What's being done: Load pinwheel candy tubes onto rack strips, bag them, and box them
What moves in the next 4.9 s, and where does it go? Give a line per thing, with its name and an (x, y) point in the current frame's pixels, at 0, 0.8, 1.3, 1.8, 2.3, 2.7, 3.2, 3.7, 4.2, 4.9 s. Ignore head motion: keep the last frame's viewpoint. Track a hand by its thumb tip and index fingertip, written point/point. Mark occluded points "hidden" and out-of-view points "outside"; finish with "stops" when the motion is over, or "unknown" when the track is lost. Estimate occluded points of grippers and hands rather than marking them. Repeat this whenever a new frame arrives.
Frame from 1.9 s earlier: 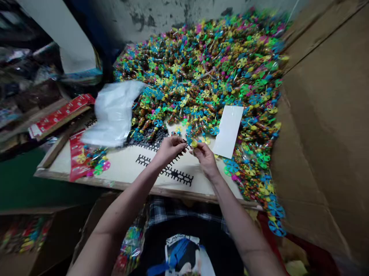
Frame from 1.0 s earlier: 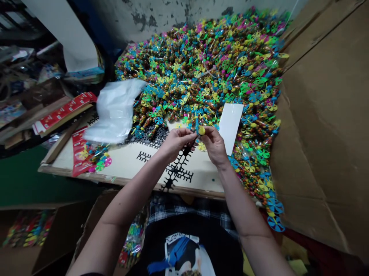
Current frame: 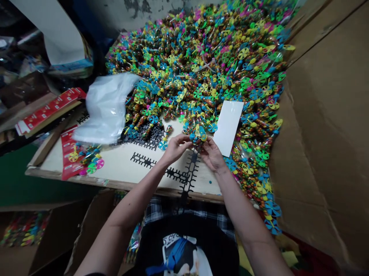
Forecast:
black plastic rack strip: (189, 175) (190, 174) (199, 173) (184, 173) (184, 173) (184, 173) (184, 173) (184, 173) (185, 173) (189, 171)
yellow-capped candy tube with blue pinwheel: (201, 140) (200, 141) (192, 146) (190, 155) (190, 155) (190, 155) (190, 155) hidden hidden hidden
blue-capped pinwheel candy tube: (190, 140) (189, 139) (185, 147) (185, 152) (185, 152) (185, 152) (185, 152) hidden hidden hidden
yellow-capped candy tube with blue pinwheel: (167, 134) (167, 134) (167, 134) (167, 131) (166, 140) (168, 134) (166, 151) (172, 159) (177, 158) (182, 155)
blue-capped candy tube with yellow pinwheel: hidden hidden hidden (191, 130) (196, 130) (215, 141) (212, 159) (196, 162) (192, 158) (197, 154)
left hand: (193, 144)/(194, 142) (191, 142)/(194, 140) (186, 150)/(189, 146) (171, 130)/(169, 126) (165, 135)/(172, 132) (167, 136)/(170, 137) (174, 155)/(172, 153) (181, 162)/(180, 162) (190, 162)/(184, 162) (191, 158)/(186, 155)
right hand: (204, 143)/(201, 137) (202, 143)/(199, 138) (193, 146)/(189, 142) (189, 134)/(190, 129) (192, 134)/(191, 128) (211, 137)/(213, 134) (206, 164)/(209, 158) (191, 166)/(194, 162) (190, 162)/(192, 159) (194, 159)/(196, 155)

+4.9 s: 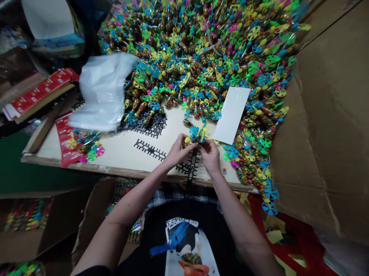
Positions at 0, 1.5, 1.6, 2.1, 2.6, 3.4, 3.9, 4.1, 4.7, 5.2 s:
black plastic rack strip: (193, 158) (194, 156) (194, 156) (194, 156) (194, 156) (194, 161) (183, 155) stops
blue-capped candy tube with yellow pinwheel: (189, 123) (189, 123) (190, 123) (164, 122) (181, 148) (189, 149) hidden hidden hidden hidden
pinwheel candy tube: hidden hidden hidden (200, 109) (211, 151) (202, 151) hidden hidden hidden hidden
candy tube with pink pinwheel: hidden hidden hidden hidden hidden hidden hidden hidden (169, 89) (149, 104)
pink-capped candy tube with green pinwheel: hidden hidden hidden hidden hidden hidden hidden hidden (186, 95) (218, 131)
left hand: (196, 145)/(190, 142) (184, 125)/(189, 124) (191, 124)/(193, 124) (169, 125)/(169, 121) (186, 153)/(185, 149) (188, 153)/(194, 149) (178, 143)/(183, 139) (166, 108)/(172, 105) (168, 92)/(172, 93) (153, 103)/(154, 101)
right hand: (198, 146)/(200, 143) (209, 122)/(201, 124) (207, 120)/(200, 122) (200, 113)/(198, 116) (205, 154)/(205, 150) (200, 153)/(196, 148) (209, 145)/(204, 141) (200, 112)/(194, 111) (185, 96)/(182, 96) (217, 128)/(214, 126)

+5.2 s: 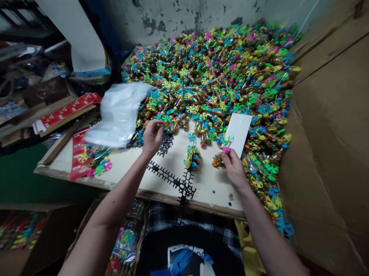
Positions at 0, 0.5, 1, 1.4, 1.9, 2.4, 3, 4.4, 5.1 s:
black plastic rack strip: (188, 176) (188, 176) (188, 176) (193, 173) (198, 169) (198, 168) (198, 170) stops
candy tube with pink pinwheel: (159, 127) (174, 145) (177, 168) (185, 168) (190, 165) (193, 162) (196, 164) hidden hidden
pink-capped candy tube with green pinwheel: (222, 155) (211, 178) (197, 174) (199, 169) (204, 164) (204, 163) (204, 165) hidden hidden
pink-capped candy tube with green pinwheel: hidden hidden hidden hidden hidden hidden hidden (179, 130) (180, 166)
pinwheel candy tube: hidden hidden hidden hidden hidden hidden hidden (199, 125) (208, 172)
left hand: (163, 126)/(164, 124) (174, 151)/(174, 150) (183, 168)/(178, 163) (197, 171)/(190, 169) (192, 171)/(193, 166) (194, 169)/(195, 154) (194, 170)/(197, 155) (183, 132)/(183, 132) (185, 165)/(186, 162)
right hand: (221, 152)/(218, 150) (210, 177)/(210, 171) (196, 179)/(194, 173) (197, 174)/(197, 170) (201, 169)/(202, 165) (202, 169)/(202, 165) (205, 171)/(203, 168) (195, 122)/(200, 121) (204, 180)/(204, 174)

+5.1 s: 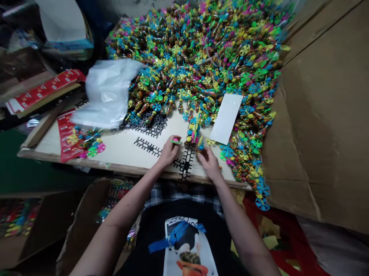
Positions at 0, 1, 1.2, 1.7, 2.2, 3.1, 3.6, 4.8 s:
pink-capped candy tube with green pinwheel: (175, 143) (187, 143) stops
yellow-capped candy tube with blue pinwheel: hidden hidden hidden hidden hidden (172, 96) (170, 125) (187, 150)
yellow-capped pinwheel candy tube: hidden hidden hidden hidden hidden (185, 100) (215, 122) (196, 151)
left hand: (180, 142)/(181, 140) (187, 150)/(192, 146) (186, 150)/(190, 146) (186, 149)/(191, 146) (172, 121)/(176, 118) (176, 103)/(176, 95) (173, 129)/(169, 126) (188, 155)/(189, 153)
right hand: (197, 154)/(197, 150) (194, 149)/(191, 144) (195, 149)/(191, 144) (195, 149)/(190, 144) (209, 127)/(202, 124) (187, 101)/(184, 103) (216, 124)/(211, 121) (193, 156)/(190, 152)

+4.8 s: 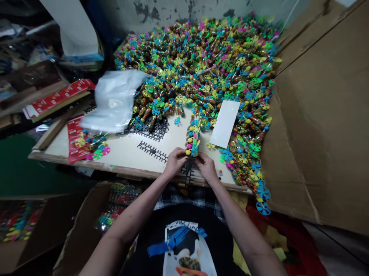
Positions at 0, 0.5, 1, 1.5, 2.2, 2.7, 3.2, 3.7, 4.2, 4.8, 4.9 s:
black plastic rack strip: (192, 150) (191, 145) (191, 145) (191, 145) (191, 145) (191, 145) (191, 145) (191, 145) (191, 145) (191, 139) (192, 139)
yellow-capped candy tube with blue pinwheel: hidden hidden (178, 109) (172, 133) (174, 146) (167, 141) (176, 160) (177, 153) (178, 147) stops
yellow-capped candy tube with blue pinwheel: hidden hidden (190, 112) (218, 118) (207, 158) (214, 166) (213, 166) (200, 156) (196, 152) (196, 149) (195, 148)
blue-capped candy tube with yellow pinwheel: hidden hidden hidden (177, 118) (182, 142) stops
left hand: (189, 157)/(190, 155) (171, 117)/(179, 117) (177, 115)/(180, 110) (176, 128)/(176, 124) (171, 150)/(178, 148) (166, 144)/(169, 143) (182, 163)/(177, 161) (184, 156)/(181, 156) (184, 151)/(180, 151) (182, 147)/(181, 147) (183, 146)/(181, 146)
right hand: (193, 159)/(191, 155) (206, 124)/(200, 125) (190, 117)/(193, 117) (213, 124)/(212, 121) (205, 163)/(205, 159) (211, 163)/(212, 163) (209, 168)/(210, 166) (198, 160)/(198, 156) (194, 156)/(195, 153) (196, 152)/(195, 150) (195, 151)/(194, 149)

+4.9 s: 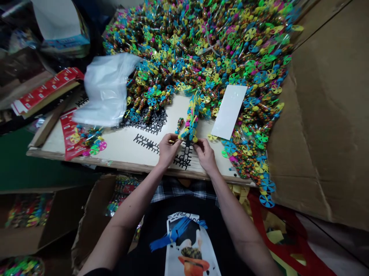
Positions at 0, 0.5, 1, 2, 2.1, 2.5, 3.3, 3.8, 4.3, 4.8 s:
yellow-capped candy tube with blue pinwheel: (177, 139) (185, 140) (187, 140) hidden hidden hidden hidden hidden hidden hidden
blue-capped candy tube with yellow pinwheel: (180, 125) (180, 125) (180, 125) (176, 123) (173, 119) (167, 135) (179, 151) (183, 153) (182, 151) hidden
candy tube with yellow pinwheel: hidden hidden hidden (197, 85) (200, 85) (215, 136) (197, 149) (198, 151) (194, 150) hidden
left hand: (182, 140)/(179, 139) (187, 144)/(186, 141) (189, 144)/(187, 141) (174, 127)/(179, 126) (170, 123)/(174, 121) (176, 144)/(175, 141) (179, 152)/(180, 148) (183, 155)/(185, 152) (180, 156)/(186, 153) (145, 96)/(149, 94)
right hand: (195, 145)/(194, 142) (196, 144)/(196, 141) (195, 146)/(194, 143) (198, 90)/(195, 92) (200, 84)/(198, 85) (211, 137)/(211, 136) (194, 154)/(194, 153) (195, 155)/(196, 156) (197, 158)/(191, 154) (216, 128)/(217, 124)

